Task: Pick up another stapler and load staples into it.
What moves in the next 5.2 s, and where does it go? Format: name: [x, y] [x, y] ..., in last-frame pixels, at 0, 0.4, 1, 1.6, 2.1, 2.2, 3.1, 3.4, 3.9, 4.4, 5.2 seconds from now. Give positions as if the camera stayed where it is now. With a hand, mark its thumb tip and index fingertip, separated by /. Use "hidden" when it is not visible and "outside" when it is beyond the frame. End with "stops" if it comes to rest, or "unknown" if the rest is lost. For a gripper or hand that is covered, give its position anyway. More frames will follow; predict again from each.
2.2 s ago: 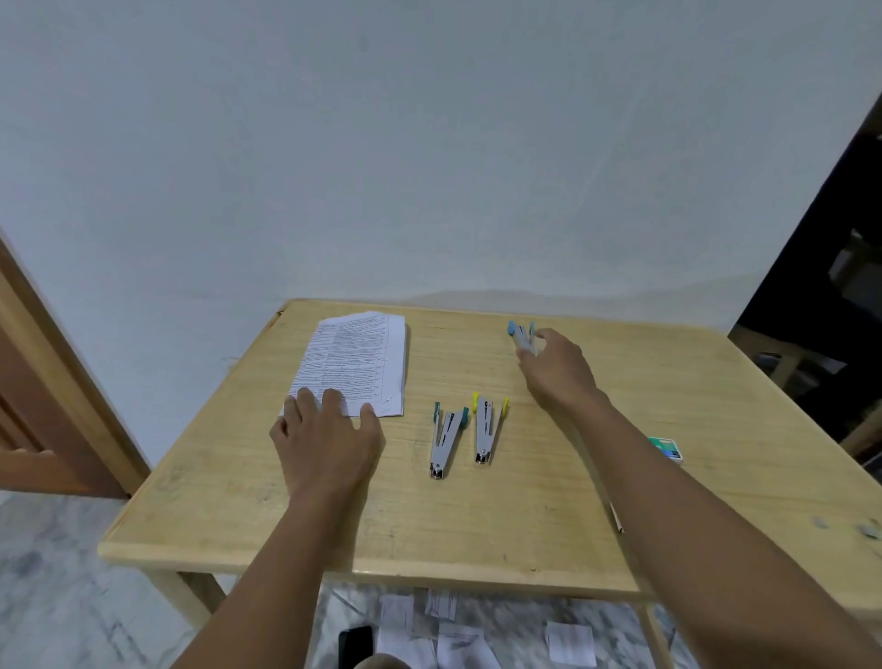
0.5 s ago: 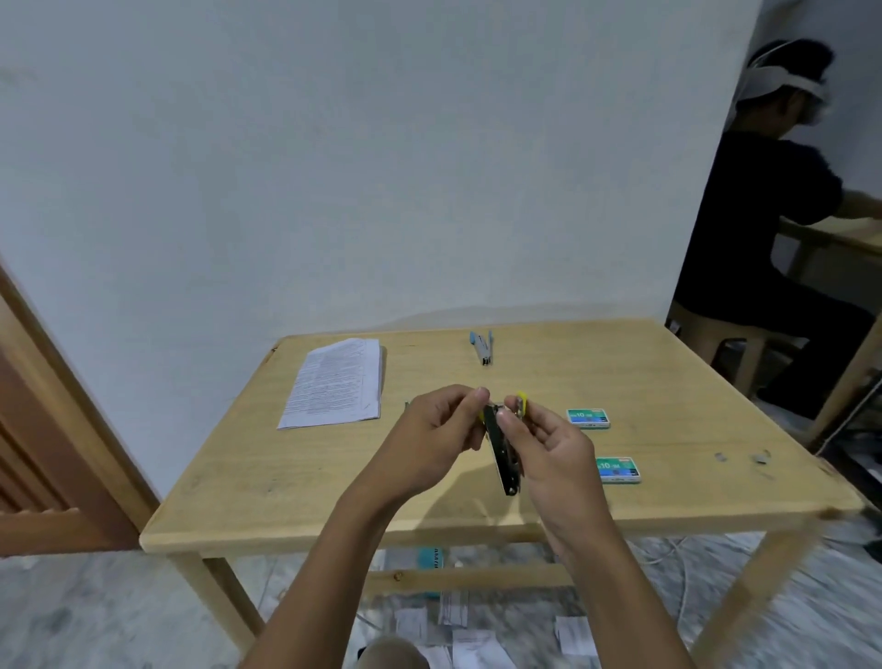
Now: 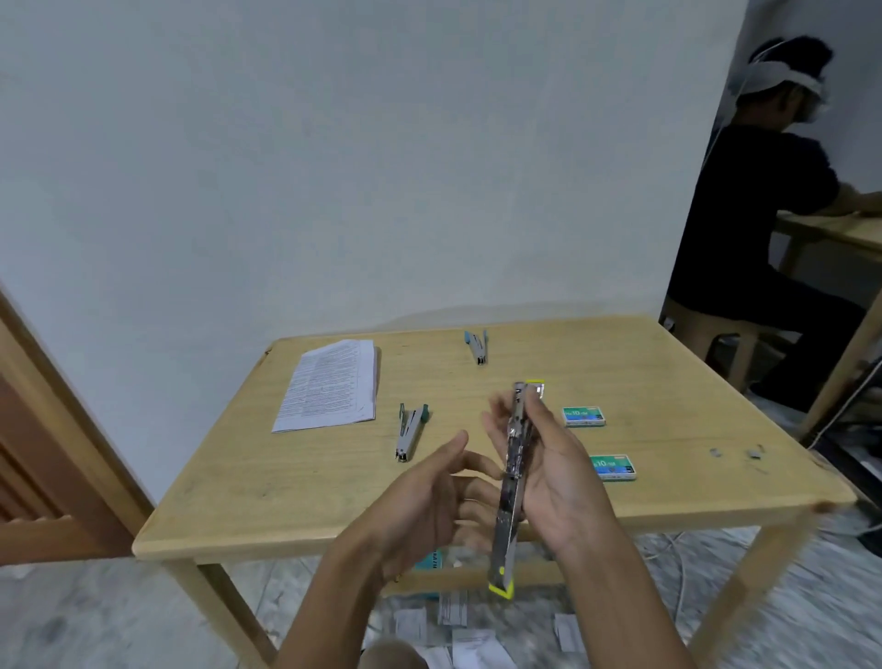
yellow-tipped stapler: [513, 486] [469, 502] [460, 497] [453, 484] [451, 483] [450, 483] [457, 423] [436, 465] [449, 459] stops
left hand: [475, 434]/[500, 481] [477, 449]/[489, 471] [467, 442]/[483, 461] [445, 437]/[460, 444] [445, 434]/[468, 436] [444, 434]/[467, 437] [455, 418]/[466, 419] [439, 424]/[453, 437] [453, 422]/[467, 430] stops
right hand: [523, 392]/[505, 391] [486, 410]/[487, 390] [468, 436]/[465, 429] [445, 471]/[449, 474] [442, 424]/[437, 395] [440, 425]/[430, 403] [465, 424]/[449, 407] [507, 409]/[496, 392] [512, 390]/[488, 384] [556, 460]/[549, 456] [514, 422]/[519, 413]

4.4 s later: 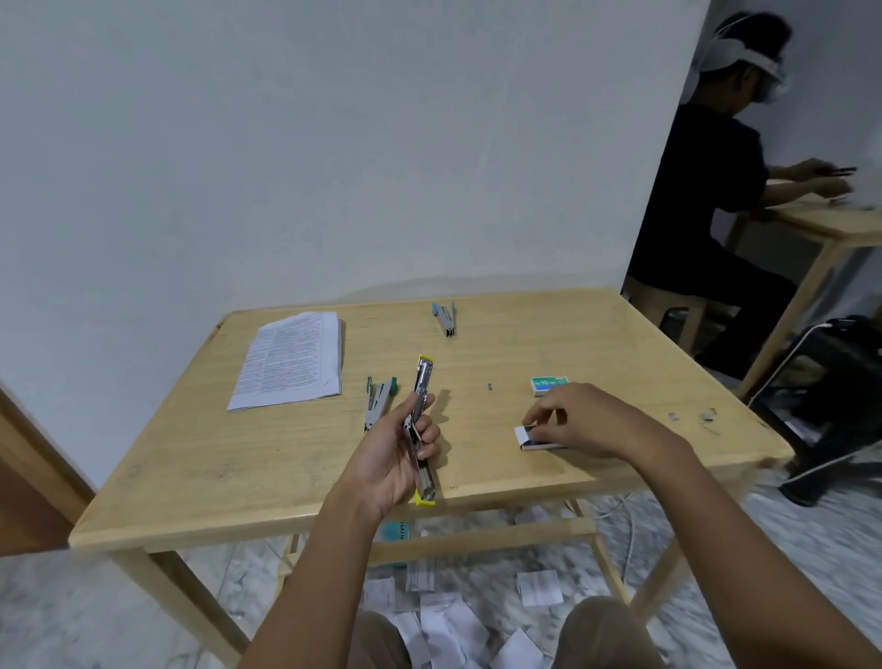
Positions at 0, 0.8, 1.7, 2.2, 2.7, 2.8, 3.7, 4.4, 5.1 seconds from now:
strip of staples: hidden [492, 393] [443, 418] [436, 389] [430, 391] [431, 391] [421, 394] hidden hidden
left hand: [423, 394]/[437, 401] [425, 392]/[437, 401] [440, 409]/[439, 414] [423, 399]/[437, 406] [427, 400]/[442, 403] [429, 401]/[444, 403] [424, 398]/[434, 414] [417, 398]/[438, 412] [414, 398]/[437, 401]
right hand: [529, 429]/[521, 425] [488, 392]/[493, 383] [444, 406]/[435, 408] [442, 390]/[432, 379] [436, 385]/[430, 390] [434, 384]/[434, 392] [424, 386]/[420, 385] [432, 408]/[416, 399] [422, 440]/[422, 427]

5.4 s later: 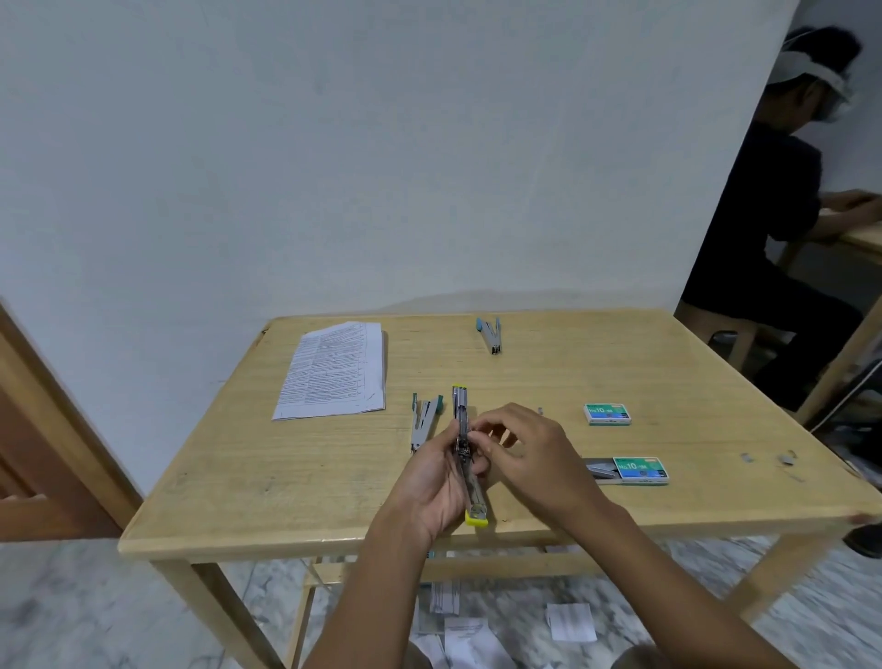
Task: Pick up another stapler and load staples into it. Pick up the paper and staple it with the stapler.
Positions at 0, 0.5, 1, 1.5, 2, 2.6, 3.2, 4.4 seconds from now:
yellow-tipped stapler: [464, 455] [467, 461] [468, 464] [469, 448] [491, 421] [499, 420] [489, 372] [483, 366]
printed paper sheet: [333, 371] [333, 371] [333, 371] [333, 371] [333, 371] [333, 371] [333, 371] [382, 329]
left hand: [465, 421]/[488, 428] [468, 422]/[490, 428] [470, 422]/[489, 428] [468, 420]/[488, 428] [490, 428]/[510, 434] [474, 414]/[513, 438] [334, 393]/[286, 392] [315, 364]/[328, 356]
right hand: [473, 436]/[471, 428] [468, 410]/[462, 412] [490, 411]/[479, 391] [481, 500]/[481, 473] [497, 378]/[476, 402] [501, 366]/[488, 380] [458, 325]/[453, 354] [443, 334]/[458, 349]

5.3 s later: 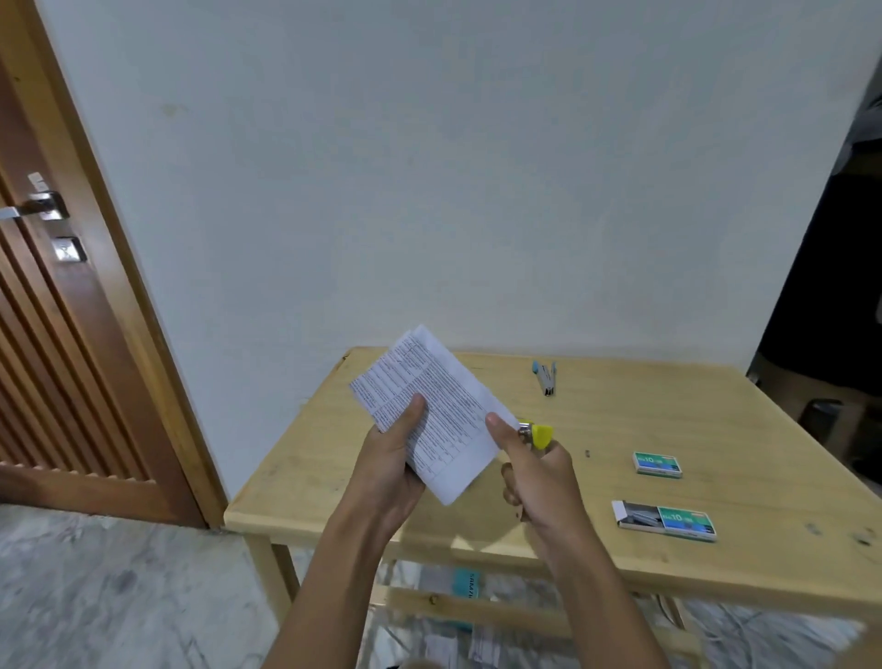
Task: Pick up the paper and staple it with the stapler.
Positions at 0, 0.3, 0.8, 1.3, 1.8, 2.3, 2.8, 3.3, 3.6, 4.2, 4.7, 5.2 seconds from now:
yellow-tipped stapler: [532, 455] [545, 458] [548, 462] [525, 489] [516, 494] [522, 492] [524, 496] [564, 480] [558, 446] [516, 390] [514, 395] [513, 373]
printed paper sheet: [434, 411] [462, 416] [474, 396] [470, 395] [467, 398] [476, 399] [473, 405] [421, 401] [412, 412] [386, 404] stops
left hand: [424, 398]/[436, 388] [440, 407]/[452, 410] [490, 442]/[495, 441] [482, 440]/[493, 445] [477, 443]/[482, 456] [482, 444]/[488, 452] [479, 448]/[486, 453] [421, 426]/[421, 436] [409, 432]/[391, 409] [420, 430]/[407, 425] [397, 431]/[400, 434] [406, 429]/[394, 429]
right hand: [489, 416]/[496, 440] [505, 423]/[512, 442] [511, 424]/[513, 447] [490, 471]/[485, 444] [497, 449]/[492, 463] [507, 439]/[488, 439] [505, 438]/[487, 447] [554, 445]/[544, 461] [541, 432]/[548, 430] [503, 384]/[526, 388] [526, 409]/[522, 409] [516, 380]/[522, 375]

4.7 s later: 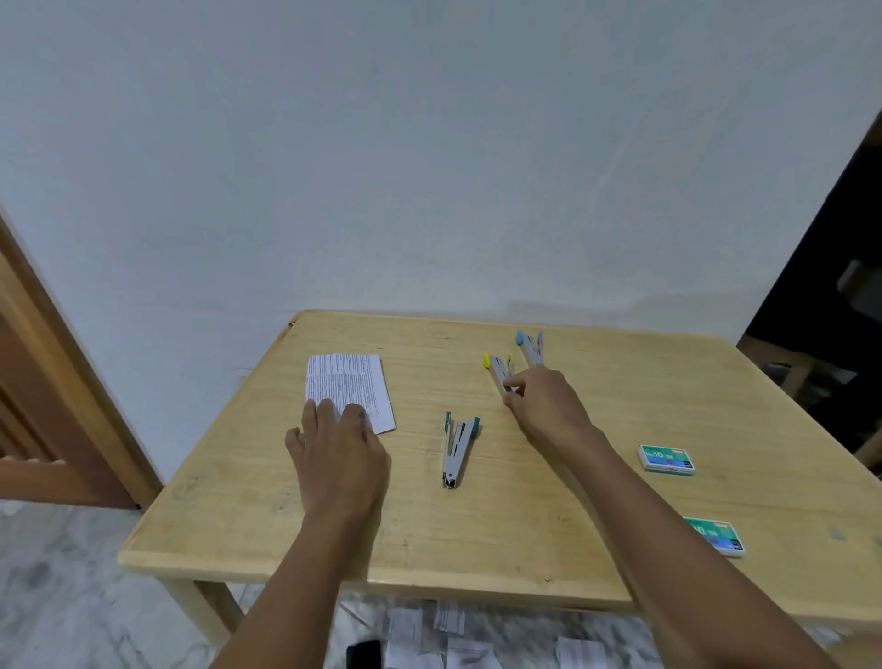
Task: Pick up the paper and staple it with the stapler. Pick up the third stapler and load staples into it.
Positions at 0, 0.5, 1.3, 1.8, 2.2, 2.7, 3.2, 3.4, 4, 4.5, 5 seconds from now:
yellow-tipped stapler: [502, 377] [500, 349] stops
green-tipped stapler: [458, 450] [458, 450] [460, 445] [492, 495] [488, 501] [485, 507] [482, 509] [479, 510] [447, 506] [440, 523] [439, 526]
left hand: [358, 422]/[363, 424] [370, 421]/[354, 418] [411, 432]/[409, 436] [471, 459]/[481, 457] [484, 490]/[489, 473] [483, 489]/[490, 478] [483, 490]/[490, 480] [467, 476]/[471, 470] [404, 429]/[432, 428] [425, 425]/[466, 452] [426, 429]/[463, 461]
right hand: [514, 392]/[508, 391] [502, 357]/[507, 349] [470, 426]/[476, 443] [495, 457]/[493, 429] [487, 466]/[486, 438] [496, 473]/[497, 450] [499, 477]/[508, 458] [526, 474]/[532, 457] [478, 572]/[489, 543] [441, 459]/[428, 425] [440, 462]/[435, 459]

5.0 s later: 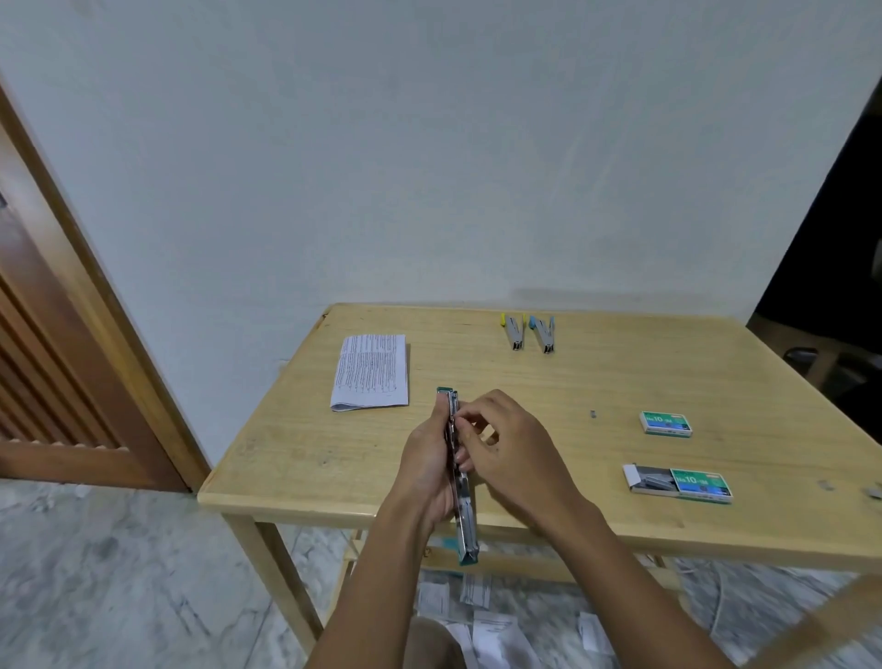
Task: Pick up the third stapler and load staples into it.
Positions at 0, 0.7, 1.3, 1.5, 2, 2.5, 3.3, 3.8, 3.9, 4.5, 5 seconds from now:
green-tipped stapler: [459, 476] [456, 474] [462, 480] [462, 480] [463, 479] [465, 480] [488, 463] stops
left hand: [445, 395]/[478, 421] [447, 390]/[468, 409] [462, 394]/[492, 419] [458, 395]/[486, 416] [459, 392]/[486, 413] [463, 397]/[488, 415] [533, 381]/[522, 421] [486, 383]/[504, 396] stops
right hand: [458, 420]/[453, 418] [463, 470]/[473, 474] [460, 409]/[456, 385] [461, 413]/[453, 392] [468, 414]/[455, 412] [470, 426]/[455, 435] [526, 431]/[515, 409] [610, 381]/[588, 385] [601, 381]/[582, 392] [660, 361]/[641, 363] [645, 471]/[637, 470]

